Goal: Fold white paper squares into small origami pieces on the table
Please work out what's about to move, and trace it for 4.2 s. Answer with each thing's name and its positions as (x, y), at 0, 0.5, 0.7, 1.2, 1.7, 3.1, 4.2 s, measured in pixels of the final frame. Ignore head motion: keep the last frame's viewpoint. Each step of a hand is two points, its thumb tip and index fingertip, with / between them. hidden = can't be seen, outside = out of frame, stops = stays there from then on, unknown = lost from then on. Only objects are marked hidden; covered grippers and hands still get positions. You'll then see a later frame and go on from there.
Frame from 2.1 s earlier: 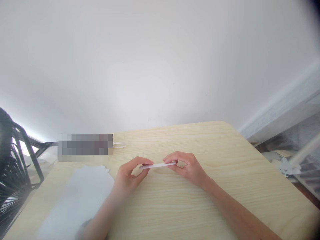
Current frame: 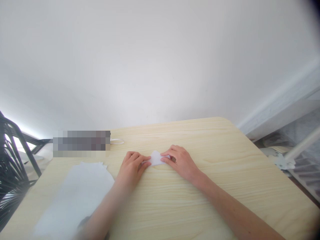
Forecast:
folded white origami paper: (157, 159) (158, 159) (157, 158) (155, 158) (154, 162) (154, 162) (152, 169)
left hand: (149, 163)/(152, 159) (148, 164)/(155, 160) (152, 167)/(157, 163) (150, 165)/(154, 162) (152, 166)/(156, 167) (142, 166)/(145, 168) (149, 169)/(152, 171)
right hand: (163, 159)/(162, 157) (163, 158)/(163, 157) (163, 160)/(161, 159) (161, 162)/(159, 163) (159, 167)/(156, 166) (171, 158)/(166, 158) (159, 168)/(155, 169)

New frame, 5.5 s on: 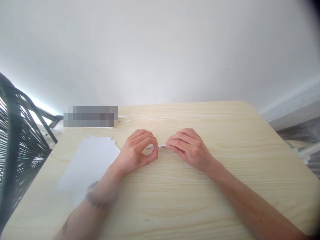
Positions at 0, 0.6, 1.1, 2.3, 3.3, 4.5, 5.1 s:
folded white origami paper: (161, 146) (163, 146) (163, 143) (160, 142) (158, 139) (160, 138) (156, 149)
left hand: (155, 148)/(158, 148) (159, 149)/(163, 148) (157, 147)/(160, 147) (159, 146)/(160, 138) (156, 144)/(159, 140) (156, 142)/(161, 133) (164, 147)/(167, 148)
right hand: (172, 146)/(168, 146) (168, 148)/(167, 148) (175, 145)/(174, 145) (171, 147)/(168, 143) (175, 145)/(170, 140) (173, 141)/(169, 140) (172, 146)/(167, 144)

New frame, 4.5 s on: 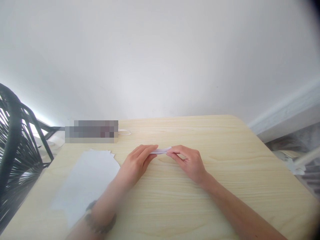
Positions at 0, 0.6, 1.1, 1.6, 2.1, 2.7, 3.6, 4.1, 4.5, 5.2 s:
folded white origami paper: (158, 152) (155, 164) (148, 173) (149, 175) (149, 177) (149, 178) (157, 160) (158, 159) (157, 155) (160, 154)
left hand: (155, 156)/(159, 148) (162, 162)/(165, 162) (159, 160)/(160, 171) (160, 161)/(161, 168) (161, 163)/(161, 170) (161, 166)/(162, 171) (159, 164)/(161, 160) (158, 157)/(157, 152) (156, 155)/(158, 151) (156, 158)/(159, 156)
right hand: (171, 155)/(167, 154) (170, 160)/(165, 158) (167, 167)/(163, 166) (166, 169)/(163, 165) (169, 168)/(167, 175) (168, 168)/(170, 176) (174, 153)/(173, 163) (173, 155)/(169, 146) (173, 158)/(171, 149) (172, 156)/(170, 154)

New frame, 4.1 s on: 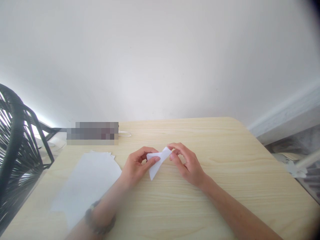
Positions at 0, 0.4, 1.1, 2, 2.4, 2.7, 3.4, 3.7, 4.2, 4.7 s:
folded white origami paper: (158, 161) (157, 157) (160, 156) (160, 154) (160, 156) (160, 155) (158, 156) (158, 156) (153, 166) (150, 173)
left hand: (158, 158)/(157, 154) (156, 157)/(158, 153) (156, 159)/(159, 158) (154, 158)/(158, 157) (156, 159)/(159, 159) (158, 162)/(162, 157) (159, 160)/(158, 155) (160, 162)/(159, 154) (162, 161)/(163, 166) (159, 162)/(161, 168)
right hand: (173, 156)/(168, 148) (173, 159)/(170, 151) (171, 158)/(170, 156) (170, 161)/(165, 156) (169, 160)/(165, 159) (170, 157)/(166, 155) (171, 156)/(166, 155) (171, 155)/(169, 147) (170, 162)/(165, 160) (168, 168)/(162, 166)

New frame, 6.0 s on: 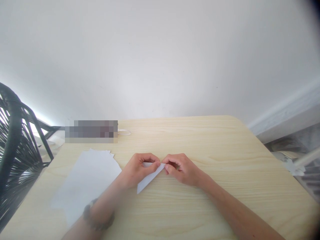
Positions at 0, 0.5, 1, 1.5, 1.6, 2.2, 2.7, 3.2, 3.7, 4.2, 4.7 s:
folded white origami paper: (149, 175) (150, 175) (150, 175) (154, 167) (158, 158) (162, 145) (162, 148) (161, 150) (162, 158) (160, 153) (161, 154)
left hand: (160, 163)/(161, 168) (160, 162)/(161, 167) (160, 163)/(161, 167) (159, 161)/(161, 157) (159, 159)/(160, 152) (157, 153)/(158, 152) (157, 157)/(161, 162) (158, 158)/(162, 161) (163, 169)/(162, 146) (164, 164)/(158, 145) (164, 165)/(158, 146)
right hand: (167, 168)/(166, 173) (166, 165)/(165, 172) (166, 165)/(165, 172) (169, 159)/(170, 166) (173, 153)/(174, 160) (179, 148)/(179, 153) (177, 147)/(176, 151) (176, 149)/(176, 155) (174, 150)/(175, 158) (168, 160)/(169, 161) (168, 161)/(169, 162)

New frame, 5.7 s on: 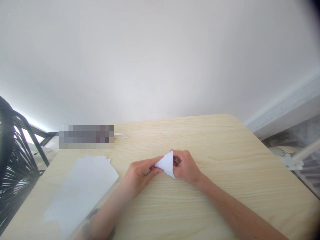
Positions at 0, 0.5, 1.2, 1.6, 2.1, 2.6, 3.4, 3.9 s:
folded white origami paper: (166, 164) (163, 167) (160, 170) (161, 170) (160, 171) (159, 173) (158, 163) (158, 159)
left hand: (161, 171)/(164, 158) (157, 158)/(167, 162) (156, 158)/(163, 157) (157, 160)/(164, 156) (158, 161)/(165, 157) (158, 161)/(164, 161) (160, 165)/(164, 167) (160, 164)/(163, 164)
right hand: (167, 165)/(171, 167) (164, 165)/(169, 170) (170, 164)/(164, 163) (169, 161)/(168, 163) (164, 163)/(167, 167) (164, 165)/(168, 170) (166, 158)/(172, 167) (167, 156)/(173, 165)

